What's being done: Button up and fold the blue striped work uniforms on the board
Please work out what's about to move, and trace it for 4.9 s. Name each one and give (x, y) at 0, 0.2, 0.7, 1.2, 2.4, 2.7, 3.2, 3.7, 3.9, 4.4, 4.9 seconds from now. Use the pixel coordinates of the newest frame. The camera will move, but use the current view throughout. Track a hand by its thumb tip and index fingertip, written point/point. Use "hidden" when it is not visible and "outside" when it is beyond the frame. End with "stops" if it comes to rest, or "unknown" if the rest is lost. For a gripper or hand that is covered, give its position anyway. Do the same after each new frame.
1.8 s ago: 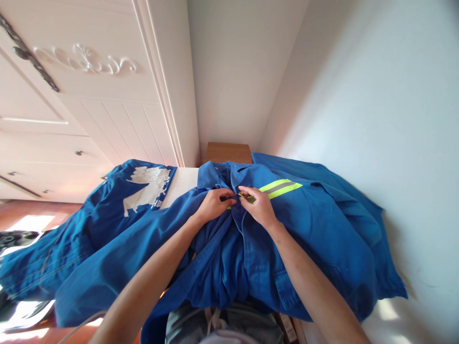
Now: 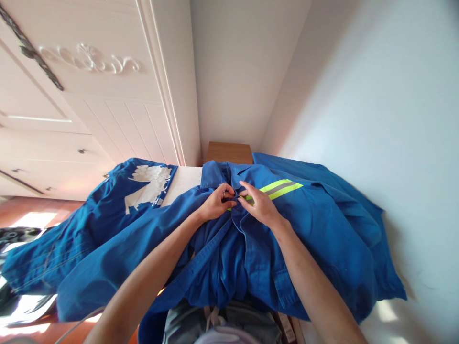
blue work jacket with reflective stripes: (253, 243) (253, 243) (251, 242) (251, 242) (250, 241) (251, 242) (251, 243) (252, 245) (252, 246) (250, 249) (247, 252)
left hand: (239, 204)/(232, 195) (237, 203)/(232, 196) (236, 201)/(235, 197) (237, 198)/(242, 194) (235, 199)/(234, 200) (237, 199)/(234, 201) (229, 189)/(229, 196) (227, 196)/(232, 183) (225, 193)/(228, 184) (216, 186)/(217, 183) (213, 180)/(215, 180)
right hand: (240, 199)/(237, 181) (241, 199)/(238, 181) (242, 197)/(238, 184) (241, 195)/(242, 185) (238, 194)/(244, 179) (238, 194)/(245, 180) (242, 193)/(242, 184) (235, 206)/(235, 188) (235, 210)/(233, 196) (235, 209)/(235, 198) (240, 195)/(234, 185)

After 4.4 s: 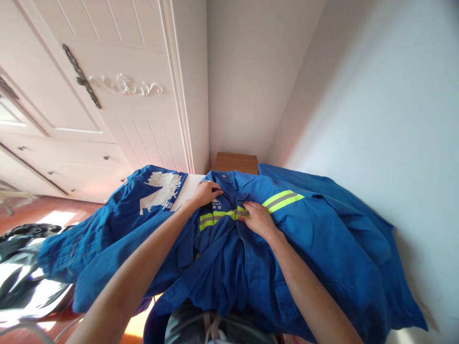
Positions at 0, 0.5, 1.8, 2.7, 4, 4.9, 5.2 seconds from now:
left hand: (222, 193)/(222, 190) (219, 188)/(221, 188) (207, 186)/(208, 180) (222, 196)/(226, 189) (217, 249)/(220, 238) (223, 247)/(228, 248) (233, 248)/(237, 249)
right hand: (239, 216)/(239, 206) (244, 203)/(239, 193) (218, 196)/(217, 187) (255, 191)/(240, 182) (249, 221)/(247, 207) (246, 227)/(246, 234) (241, 227)/(242, 234)

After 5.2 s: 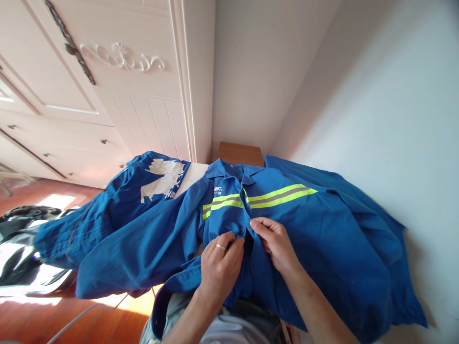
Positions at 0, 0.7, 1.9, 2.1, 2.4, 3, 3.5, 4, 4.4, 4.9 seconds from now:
left hand: (241, 242)/(244, 243) (231, 238)/(231, 237) (250, 226)/(253, 222) (249, 224)/(250, 216) (244, 228)/(248, 220) (248, 226)/(252, 228) (246, 225)/(253, 227) (253, 226)/(251, 224) (248, 226)/(245, 221) (247, 224)/(245, 224)
right hand: (250, 221)/(249, 227) (252, 222)/(252, 229) (260, 217)/(259, 221) (257, 217)/(255, 220) (257, 216)/(255, 220) (257, 217)/(255, 226) (249, 228)/(246, 219) (247, 227)/(243, 218) (249, 228)/(246, 215) (251, 225)/(243, 222)

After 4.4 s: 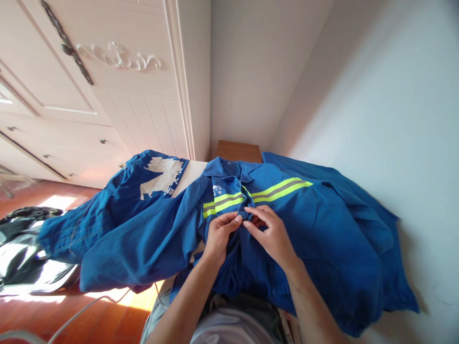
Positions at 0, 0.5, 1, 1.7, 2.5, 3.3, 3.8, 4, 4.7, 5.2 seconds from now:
left hand: (245, 219)/(242, 215) (243, 218)/(242, 218) (243, 216)/(241, 223) (245, 223)/(233, 220) (242, 219)/(234, 217) (242, 224)/(241, 214) (239, 220)/(238, 216) (239, 221)/(242, 218) (223, 219)/(228, 206) (222, 220)/(226, 205)
right hand: (246, 221)/(243, 209) (247, 218)/(240, 216) (247, 217)/(242, 219) (245, 216)/(243, 222) (246, 227)/(244, 223) (245, 224)/(245, 228) (247, 222)/(241, 217) (251, 227)/(246, 210) (236, 250)/(228, 228) (234, 221)/(227, 203)

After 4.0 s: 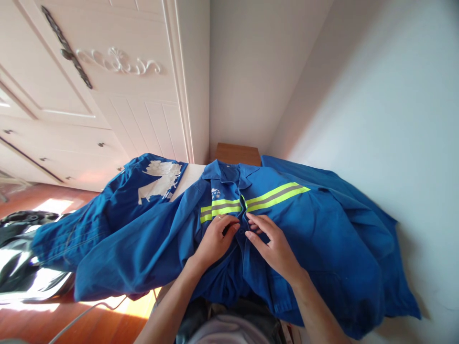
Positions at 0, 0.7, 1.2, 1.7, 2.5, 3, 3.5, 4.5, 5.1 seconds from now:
blue work jacket with reflective stripes: (252, 255) (250, 254) (248, 254) (245, 257) (245, 257) (234, 252) (230, 227) (234, 225) (241, 227)
left hand: (238, 225)/(241, 223) (222, 223)/(227, 210) (221, 224)/(225, 209) (208, 272)/(214, 260) (165, 223)/(156, 209) (64, 158)/(74, 165) (81, 85)/(77, 99) (208, 220)/(206, 227) (227, 213)/(223, 211)
right hand: (250, 232)/(245, 214) (235, 256)/(227, 233) (233, 225)/(226, 207) (237, 280)/(240, 238) (272, 172)/(275, 163) (261, 161)/(263, 159) (276, 121)/(279, 118) (227, 217)/(232, 196) (242, 208)/(237, 199)

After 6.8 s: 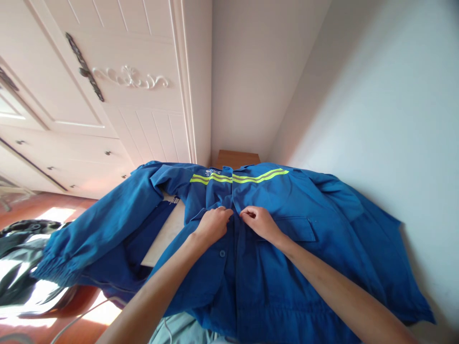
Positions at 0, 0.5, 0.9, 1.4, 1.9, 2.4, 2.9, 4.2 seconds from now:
left hand: (226, 220)/(233, 217) (226, 217)/(230, 216) (227, 216)/(230, 216) (232, 216)/(238, 212) (233, 219)/(239, 214) (233, 219)/(237, 221) (232, 220)/(232, 219) (237, 218)/(222, 214)
right hand: (243, 215)/(240, 219) (232, 224)/(241, 220) (240, 221)/(240, 225) (242, 215)/(239, 218) (240, 214)/(238, 220) (240, 215)/(240, 223) (242, 215)/(236, 217) (237, 219)/(235, 209)

